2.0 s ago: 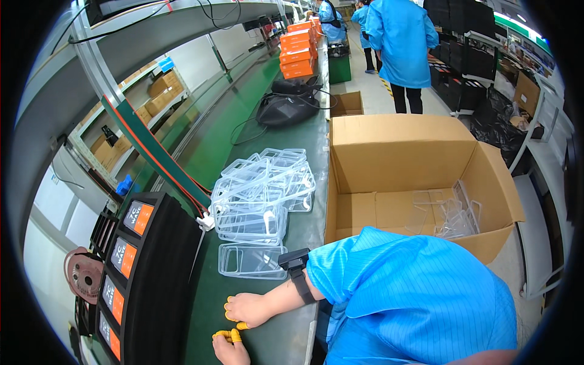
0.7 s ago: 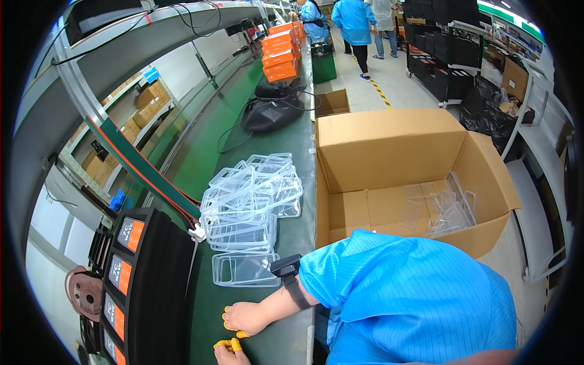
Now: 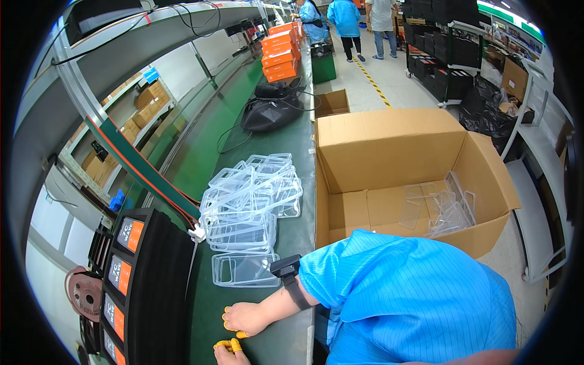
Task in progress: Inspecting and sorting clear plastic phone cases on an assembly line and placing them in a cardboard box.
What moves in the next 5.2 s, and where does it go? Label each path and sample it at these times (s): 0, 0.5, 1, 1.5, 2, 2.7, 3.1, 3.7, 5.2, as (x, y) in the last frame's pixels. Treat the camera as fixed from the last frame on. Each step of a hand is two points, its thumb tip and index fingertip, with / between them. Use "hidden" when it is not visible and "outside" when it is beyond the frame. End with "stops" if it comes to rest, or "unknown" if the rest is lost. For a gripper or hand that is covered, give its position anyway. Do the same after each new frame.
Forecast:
clear plastic phone case: (246, 270) (246, 270) (246, 270) (246, 270) (246, 270) (246, 270) (237, 272) (243, 295) (239, 302)
left hand: (234, 339)/(230, 344) (234, 340)/(230, 344) (234, 340)/(230, 344) (234, 339)/(230, 344) (238, 341)/(233, 345) (240, 339)/(234, 343) (241, 331)/(237, 335) (245, 329)/(239, 332) (246, 329)/(239, 330)
right hand: (242, 336)/(236, 327) (242, 337)/(237, 327) (242, 337)/(237, 326) (242, 336)/(237, 326) (245, 335)/(241, 327) (231, 301)/(221, 293) (241, 280)/(231, 280) (253, 307)/(246, 304) (254, 311)/(245, 313)

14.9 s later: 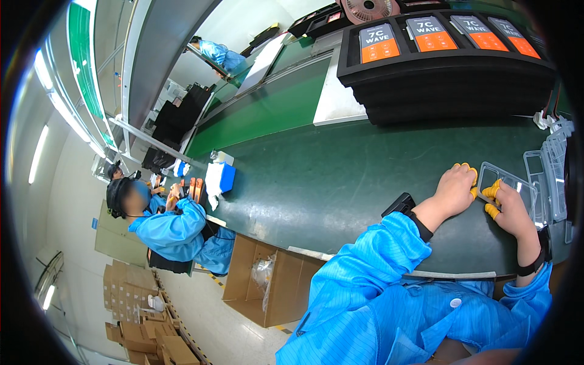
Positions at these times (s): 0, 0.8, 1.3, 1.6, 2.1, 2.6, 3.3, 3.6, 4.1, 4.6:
left hand: (467, 192)/(469, 182) (469, 191)/(470, 183) (470, 191)/(470, 183) (470, 191)/(471, 182) (470, 191)/(471, 183) (470, 192)/(470, 183) (470, 192)/(470, 183) (469, 191)/(469, 182) (466, 191)/(464, 184) (452, 181)/(452, 175)
right hand: (490, 209)/(489, 196) (490, 210)/(489, 196) (490, 210)/(489, 196) (493, 208)/(493, 195) (494, 205)/(494, 193) (492, 210)/(489, 199) (489, 213)/(489, 202) (486, 214)/(486, 201) (487, 211)/(491, 202) (483, 189)/(486, 177)

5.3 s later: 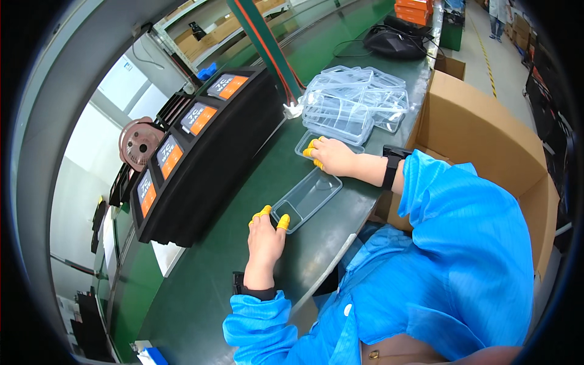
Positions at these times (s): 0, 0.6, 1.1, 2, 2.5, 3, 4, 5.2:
clear plastic phone case: (307, 200) (298, 186) (308, 182) (326, 160) stops
bunch of clear phone cases: hidden hidden hidden (482, 245) (484, 248) (482, 239) (473, 205) (471, 120)
left hand: (286, 222)/(266, 207) (271, 208)/(266, 200) (286, 194)/(287, 174) (305, 182)/(289, 166) (312, 176)/(299, 161) (315, 174)/(302, 160) (305, 183)/(292, 168) (315, 179)/(298, 166)
right hand: (318, 165)/(315, 157) (362, 181)/(358, 170) (374, 172)/(368, 156) (484, 221)/(490, 216) (483, 246)/(489, 240) (479, 248)/(482, 236) (467, 206)/(470, 200) (471, 111)/(471, 104)

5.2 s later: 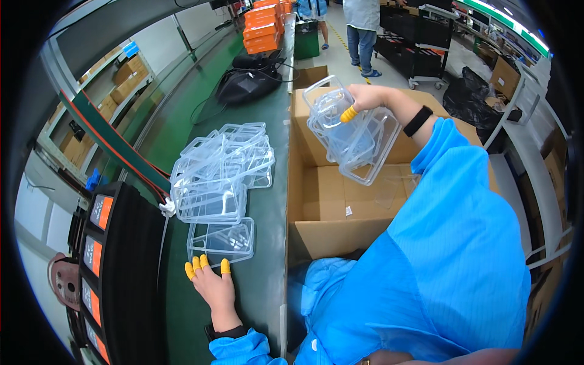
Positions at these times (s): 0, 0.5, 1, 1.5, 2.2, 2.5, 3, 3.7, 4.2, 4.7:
bunch of clear phone cases: (347, 130) (321, 131) (285, 149) (266, 137) (228, 123) (222, 156) (219, 210) (198, 225) (192, 224) (179, 236)
clear plastic phone case: (370, 151) (344, 167) (301, 194) (257, 243) (252, 253) stops
left hand: (223, 265)/(202, 259) (266, 252)/(244, 236) (281, 225)/(271, 218) (194, 257)/(207, 251) (184, 230)/(161, 237) (220, 215)/(198, 210) (204, 249)/(197, 223) (189, 252)/(186, 238) (183, 254)/(181, 242) (173, 262)/(171, 250)
right hand: (344, 120)/(342, 112) (325, 114)/(314, 108) (299, 129)/(290, 126) (293, 106)/(281, 111) (244, 89)/(235, 97) (247, 117)/(235, 127) (254, 171)/(239, 185) (226, 181)/(212, 191) (215, 178)/(205, 182) (184, 198)/(181, 192)

